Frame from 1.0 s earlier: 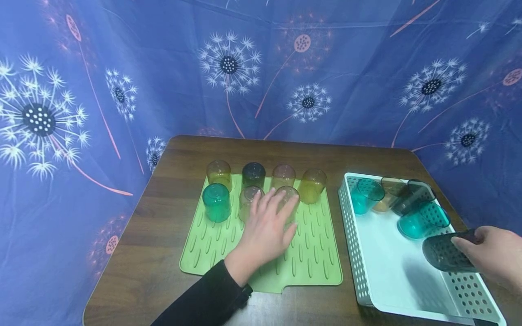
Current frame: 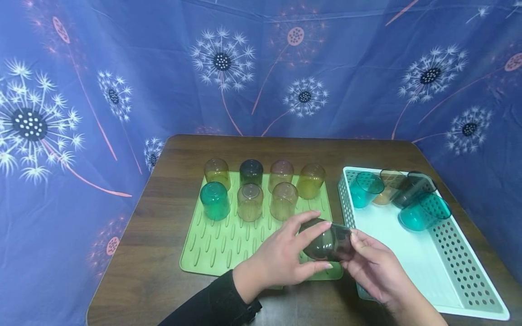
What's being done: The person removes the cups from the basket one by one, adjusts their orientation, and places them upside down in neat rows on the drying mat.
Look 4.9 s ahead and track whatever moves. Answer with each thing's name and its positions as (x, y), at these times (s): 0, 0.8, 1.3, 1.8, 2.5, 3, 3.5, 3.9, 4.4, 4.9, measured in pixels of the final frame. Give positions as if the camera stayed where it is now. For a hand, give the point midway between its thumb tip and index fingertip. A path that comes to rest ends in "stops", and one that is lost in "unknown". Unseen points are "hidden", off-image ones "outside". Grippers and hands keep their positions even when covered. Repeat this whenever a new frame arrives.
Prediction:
dark grey plastic cup: (328, 242) (319, 209) (327, 201) (324, 202) (324, 205) (319, 206) (313, 208) stops
teal plastic cup: (423, 214) (423, 214) (423, 214) (419, 214) (426, 215) (434, 180) (310, 234) (255, 239) (214, 228) (214, 228)
left hand: (332, 249) (332, 212) (337, 205) (333, 206) (331, 206) (347, 213) (317, 233) (261, 235) (228, 225) (224, 225)

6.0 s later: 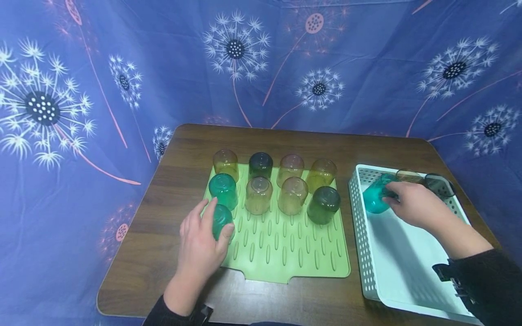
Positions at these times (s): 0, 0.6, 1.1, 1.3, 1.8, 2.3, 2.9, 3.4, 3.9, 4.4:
teal plastic cup: (378, 195) (374, 199) (299, 255) (294, 256) (267, 232) stops
amber plastic cup: (407, 179) (407, 179) (407, 179) (407, 179) (407, 179) (407, 179) (394, 189) (407, 185) (415, 179) (348, 225)
left hand: (223, 213) (249, 223) (301, 268) (301, 266) (278, 232) (276, 227) (280, 229) (283, 231) (288, 234) (304, 244)
right hand: (392, 198) (398, 211) (323, 256) (314, 257) (334, 236) (397, 185) (406, 192) (423, 193) (435, 186) (369, 233)

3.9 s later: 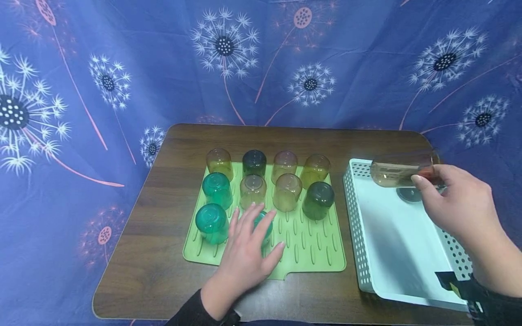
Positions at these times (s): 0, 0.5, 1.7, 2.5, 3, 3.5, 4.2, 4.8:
amber plastic cup: (402, 172) (335, 220) (310, 237) (303, 230) stops
dark grey plastic cup: (414, 190) (414, 190) (414, 190) (429, 182) (427, 189) (442, 186) (362, 240) (348, 245)
left hand: (281, 231) (295, 241) (316, 244) (312, 237) (318, 241) (320, 238) (338, 253) (345, 253)
right hand: (425, 179) (361, 228) (363, 212) (425, 194) (436, 196) (455, 191) unknown

